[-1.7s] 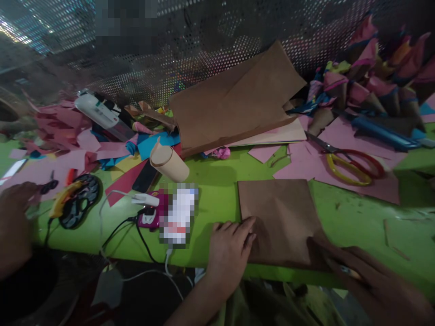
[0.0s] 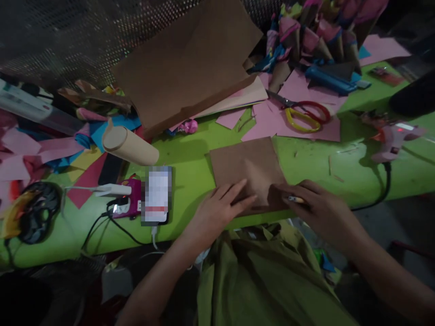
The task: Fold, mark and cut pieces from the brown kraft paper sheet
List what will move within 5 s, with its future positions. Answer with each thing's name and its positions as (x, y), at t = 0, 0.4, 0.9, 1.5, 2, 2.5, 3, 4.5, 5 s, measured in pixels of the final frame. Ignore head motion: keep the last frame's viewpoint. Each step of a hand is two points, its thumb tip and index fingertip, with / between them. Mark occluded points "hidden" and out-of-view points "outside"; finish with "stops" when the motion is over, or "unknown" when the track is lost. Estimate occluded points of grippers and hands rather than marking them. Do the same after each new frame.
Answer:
folded brown kraft paper sheet: (249, 175) (248, 175) (251, 180) (250, 176) (251, 173) (251, 179) (249, 182) (251, 187) (255, 186)
yellow pencil: (294, 199) (292, 201) (295, 201) (296, 201) hidden hidden hidden (329, 157) (283, 146)
left hand: (228, 206)/(253, 195) (235, 211)/(253, 201) (250, 225)/(253, 203) (252, 228)/(265, 206) (252, 231)/(264, 202) (248, 231)/(267, 210) (226, 236)/(233, 211) (226, 189)/(220, 182) (217, 198)/(211, 198)
right hand: (288, 196)/(273, 189) (290, 199)/(273, 189) (287, 201)/(274, 192) (295, 199)/(279, 185) (284, 227)/(266, 208) (296, 225)/(284, 208) (298, 224)/(284, 211) (284, 160)/(300, 165) (265, 153)/(287, 157)

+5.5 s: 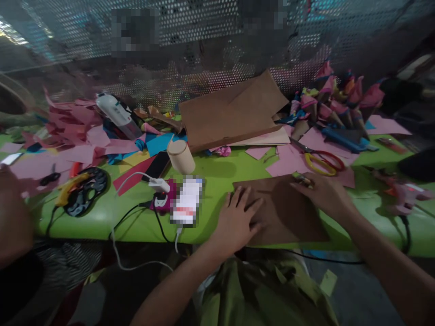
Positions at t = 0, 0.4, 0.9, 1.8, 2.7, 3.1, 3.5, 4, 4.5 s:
yellow pencil: (304, 180) (361, 177) (334, 180) (333, 181) (336, 182) (336, 182) (337, 183) (340, 186) (346, 195)
left hand: (263, 225)/(261, 200) (271, 215)/(264, 200) (281, 207)/(280, 193) (290, 211)/(288, 193) (290, 212)/(287, 192) (290, 211)/(289, 192) (288, 212)/(290, 195) stops
right hand: (292, 180)/(301, 187) (371, 153)/(337, 171) (310, 172)/(310, 177) (301, 172)/(304, 180) (305, 174)/(309, 181) (307, 176)/(311, 182) (310, 179)/(313, 186) (311, 182)/(316, 190) (316, 190)/(321, 198)

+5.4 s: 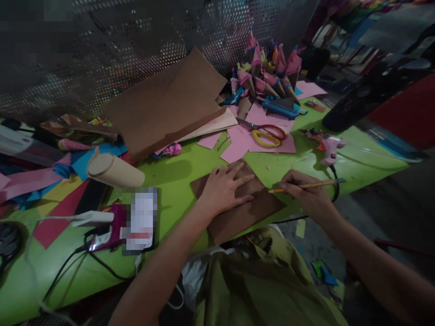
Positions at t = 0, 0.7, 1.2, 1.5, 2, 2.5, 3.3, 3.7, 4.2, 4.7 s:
yellow pencil: (306, 186) (320, 202) (322, 208) (321, 211) (312, 216) (300, 220) (273, 233) (261, 239) (251, 241) (275, 228)
right hand: (279, 184)/(285, 192) (287, 195)/(294, 205) (289, 202)/(294, 211) (289, 205)/(293, 214) (278, 210)/(284, 219) (267, 216)/(273, 224) (244, 228)/(250, 239) (232, 233)/(238, 244) (224, 238)/(228, 250) (242, 222)/(244, 228)

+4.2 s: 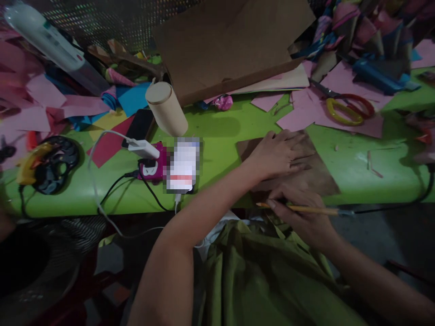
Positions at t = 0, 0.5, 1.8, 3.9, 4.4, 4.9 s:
folded brown kraft paper sheet: (285, 169) (283, 169) (289, 133) (274, 138) (274, 139) (275, 144)
yellow pencil: (304, 209) (358, 200) (349, 150) hidden hidden hidden
red and yellow scissors: (343, 106) (343, 106) (343, 106) hidden (417, 167) (405, 158)
left hand: (306, 167)/(311, 153) (305, 166)/(312, 152) (267, 114)/(259, 118) (249, 112)/(247, 110) (252, 112)/(248, 111) (254, 116)/(253, 113)
right hand: (272, 198)/(274, 210) (306, 186)/(307, 193) (369, 116)/(350, 108) unknown

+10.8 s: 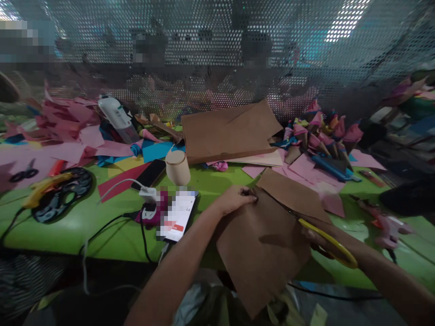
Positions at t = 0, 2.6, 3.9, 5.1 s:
folded brown kraft paper sheet: (264, 246) (254, 215) (263, 217) (254, 212)
red and yellow scissors: hidden (301, 158) (308, 168) (295, 164)
brown kraft paper offcut: (292, 193) (296, 145) (301, 151) (301, 151)
left hand: (257, 199)/(255, 203) (237, 178)/(232, 183) (235, 197)/(227, 194) (234, 199)/(227, 195)

